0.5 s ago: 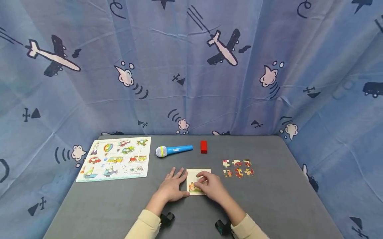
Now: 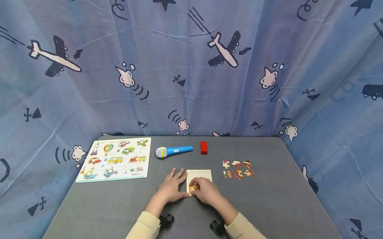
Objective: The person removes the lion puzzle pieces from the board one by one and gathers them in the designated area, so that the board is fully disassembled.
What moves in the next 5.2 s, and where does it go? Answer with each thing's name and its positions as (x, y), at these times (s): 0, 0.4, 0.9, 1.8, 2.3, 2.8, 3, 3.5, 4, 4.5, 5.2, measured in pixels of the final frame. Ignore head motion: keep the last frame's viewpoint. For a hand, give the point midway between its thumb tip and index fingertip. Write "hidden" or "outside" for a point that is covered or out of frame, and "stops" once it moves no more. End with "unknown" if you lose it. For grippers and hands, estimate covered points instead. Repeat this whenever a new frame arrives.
orange and yellow puzzle piece: (193, 189) (193, 188) (193, 188) (192, 185) (218, 182) (230, 185) stops
right hand: (197, 188) (197, 189) (197, 190) (200, 184) (225, 179) (236, 183) (237, 183) (230, 176) (210, 180) (204, 189) (206, 189)

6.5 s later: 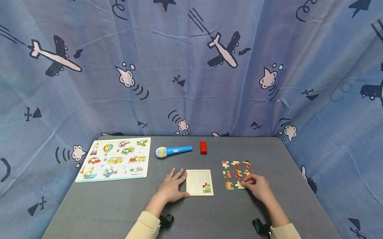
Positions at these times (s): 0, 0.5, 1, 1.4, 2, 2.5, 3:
green and red corner puzzle piece: (207, 189) (207, 189) (207, 189) (207, 188) (206, 187) (221, 184) (247, 182)
right hand: (249, 182) (243, 173) (223, 177) (212, 185) (213, 187) (227, 182) (252, 179)

